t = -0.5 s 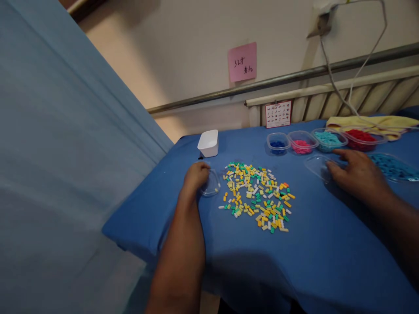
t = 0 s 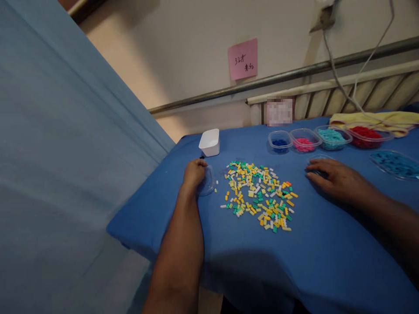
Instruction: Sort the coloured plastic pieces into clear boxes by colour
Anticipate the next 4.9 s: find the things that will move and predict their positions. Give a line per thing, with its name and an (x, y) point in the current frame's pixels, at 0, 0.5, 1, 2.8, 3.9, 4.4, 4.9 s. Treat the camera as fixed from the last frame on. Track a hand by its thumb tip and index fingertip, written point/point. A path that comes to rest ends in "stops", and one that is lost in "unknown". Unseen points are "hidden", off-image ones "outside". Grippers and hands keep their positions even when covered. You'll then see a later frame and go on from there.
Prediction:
pile of yellow, green and white plastic pieces: (259, 194) (259, 194) (259, 190) (269, 187) (267, 176) (257, 176) (255, 181)
right hand: (307, 174)/(304, 171) (305, 172)/(299, 164) (270, 212)/(259, 182) (277, 184)/(268, 181) (292, 190)/(282, 187) (285, 190)/(284, 191) (287, 180)/(289, 189)

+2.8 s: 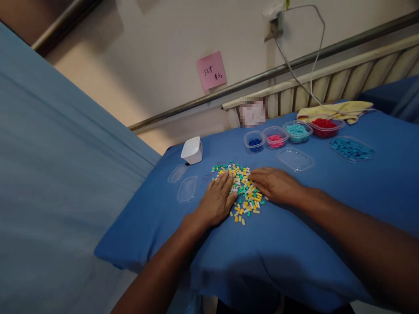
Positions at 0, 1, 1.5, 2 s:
pile of yellow, green and white plastic pieces: (240, 189) (233, 180) (233, 181) (238, 185)
left hand: (240, 194)/(234, 178) (272, 197)/(259, 176) (265, 212)/(256, 186) (258, 186)/(249, 170)
right hand: (253, 184)/(246, 182) (266, 188)/(258, 186) (259, 189)/(260, 190) (260, 180)/(263, 187)

